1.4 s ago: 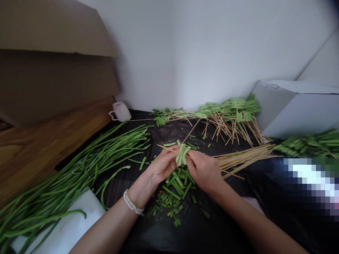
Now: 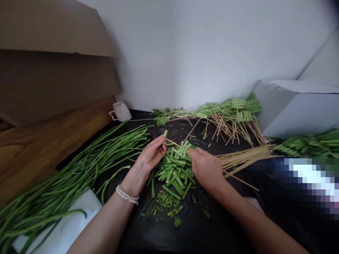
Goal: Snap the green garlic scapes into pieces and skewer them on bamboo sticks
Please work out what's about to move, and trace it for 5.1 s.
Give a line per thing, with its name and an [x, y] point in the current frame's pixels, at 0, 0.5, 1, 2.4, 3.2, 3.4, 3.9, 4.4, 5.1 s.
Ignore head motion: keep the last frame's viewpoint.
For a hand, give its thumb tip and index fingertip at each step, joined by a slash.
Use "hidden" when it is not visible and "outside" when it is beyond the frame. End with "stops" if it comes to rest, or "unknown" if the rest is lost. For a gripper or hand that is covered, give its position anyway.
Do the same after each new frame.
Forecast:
bamboo skewer with garlic scape pieces: [184, 148] [185, 149] [185, 150] [189, 144] [190, 144] [190, 144] [185, 149] stops
short garlic scape piece: [165, 135] [167, 136] [170, 137] [185, 140] [186, 140] [185, 139] [180, 145] stops
short garlic scape piece: hidden hidden hidden hidden hidden [177, 148] [163, 137] [164, 138] [166, 137]
left hand: [165, 140]/[164, 136] [166, 140]/[165, 138] [169, 142]/[168, 141] [171, 158]/[173, 157] [183, 162]/[183, 158] [180, 151]/[180, 147] [164, 137]/[164, 136] [165, 138]/[166, 136] [168, 140]/[166, 139]
right hand: [192, 155]/[188, 154] [192, 156]/[187, 155] [192, 158]/[187, 156] [197, 150]/[192, 149] [196, 150]/[192, 148] [196, 149]/[192, 148] [192, 154]/[188, 153] [193, 155]/[189, 155] [192, 156]/[188, 156]

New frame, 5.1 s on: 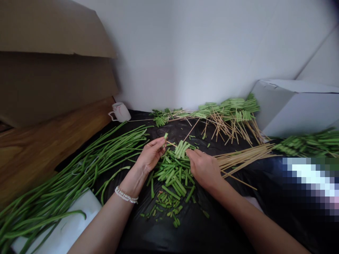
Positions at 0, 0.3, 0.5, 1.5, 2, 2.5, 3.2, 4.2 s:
bamboo skewer with garlic scape pieces: [183, 150] [183, 150] [183, 150] [183, 149] [188, 143] [187, 144] [183, 148] [181, 150]
short garlic scape piece: [165, 137] [166, 137] [167, 138] [175, 142] [181, 138] [180, 141] [176, 145] [175, 147]
short garlic scape piece: hidden hidden hidden hidden hidden [163, 150] [161, 140] [166, 142]
left hand: [167, 140]/[165, 139] [167, 141]/[165, 141] [168, 141]/[165, 141] [178, 146]/[174, 141] [173, 151]/[173, 152] [164, 152]/[163, 152] [162, 139]/[163, 138] [167, 142]/[165, 141]
right hand: [191, 156]/[187, 156] [192, 156]/[187, 155] [192, 156]/[188, 156] [191, 155]/[186, 154] [197, 148]/[192, 145] [195, 150]/[191, 148] [192, 154]/[187, 152] [192, 157]/[187, 155]

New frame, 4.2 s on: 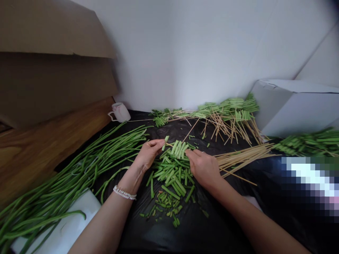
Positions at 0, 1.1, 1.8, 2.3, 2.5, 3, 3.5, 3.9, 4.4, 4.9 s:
left hand: [167, 142]/[165, 141] [171, 145]/[169, 144] [173, 152]/[171, 151] [171, 148]/[172, 146] [172, 149]/[173, 146] [176, 154]/[175, 151] [172, 155]/[173, 152] [174, 152]/[174, 150] [175, 156]/[175, 153] [179, 158]/[176, 152]
right hand: [191, 156]/[187, 155] [190, 155]/[187, 156] [189, 157]/[183, 156] [190, 157]/[185, 156] [190, 157]/[184, 154] [188, 158]/[182, 155] [186, 159]/[179, 156] [189, 158]/[181, 154] [187, 159]/[181, 156] [186, 159]/[181, 158]

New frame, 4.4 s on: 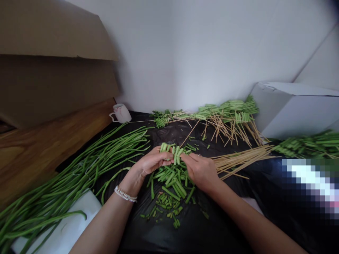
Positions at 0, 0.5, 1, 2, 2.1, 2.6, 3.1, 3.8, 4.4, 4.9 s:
bamboo skewer with garlic scape pieces: [177, 154] [178, 154] [176, 153] [178, 153] [177, 153] [178, 154] [179, 152] [184, 143] stops
left hand: [176, 157]/[175, 155] [179, 159]/[177, 153] [176, 160]/[174, 156] [175, 156]/[172, 153] [175, 156]/[172, 153] [174, 151]/[175, 153] [176, 158]/[177, 155] [171, 146]/[171, 149] [175, 155]/[182, 151] [172, 148]/[173, 146]
right hand: [187, 160]/[181, 157] [186, 160]/[181, 159] [184, 162]/[179, 159] [187, 159]/[182, 159] [187, 160]/[182, 159] [188, 160]/[182, 159] [188, 156]/[184, 156] [194, 150]/[189, 149] stops

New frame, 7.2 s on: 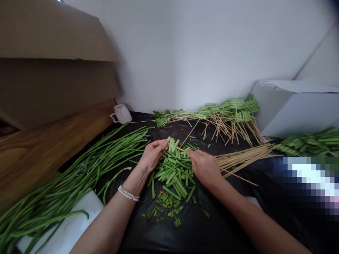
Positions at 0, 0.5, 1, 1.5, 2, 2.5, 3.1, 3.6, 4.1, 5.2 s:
bamboo skewer with garlic scape pieces: [180, 149] [180, 149] [180, 150] [178, 150] [181, 150] [180, 151] [171, 136] [221, 124] hidden [220, 123]
left hand: [168, 142]/[167, 143] [169, 143]/[168, 143] [170, 145]/[169, 145] [174, 147]/[169, 145] [180, 151]/[176, 149] [181, 154]/[176, 147] [148, 133]/[146, 132] [153, 137]/[156, 134] [159, 138]/[161, 136] [183, 156]/[182, 153]
right hand: [192, 156]/[188, 157] [192, 155]/[188, 158] [192, 158]/[188, 159] [187, 157]/[183, 159] [184, 155]/[189, 165] [185, 155]/[189, 165] [201, 148]/[199, 152] [214, 134]/[213, 138] unknown

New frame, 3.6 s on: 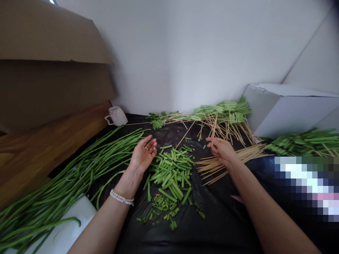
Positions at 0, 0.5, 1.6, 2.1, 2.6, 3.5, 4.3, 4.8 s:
bare bamboo skewer: hidden hidden [216, 148] [176, 143] [204, 133] [206, 154] [215, 161] [215, 164]
dark green garlic scape piece: hidden hidden hidden hidden hidden [171, 143] [164, 143] [167, 144]
left hand: [149, 139]/[151, 137] [154, 141]/[157, 139] [178, 158]/[177, 155] [141, 134]/[141, 139] [177, 161]/[177, 160] [170, 147]/[170, 146] [164, 144]/[166, 143] [167, 145]/[168, 145]

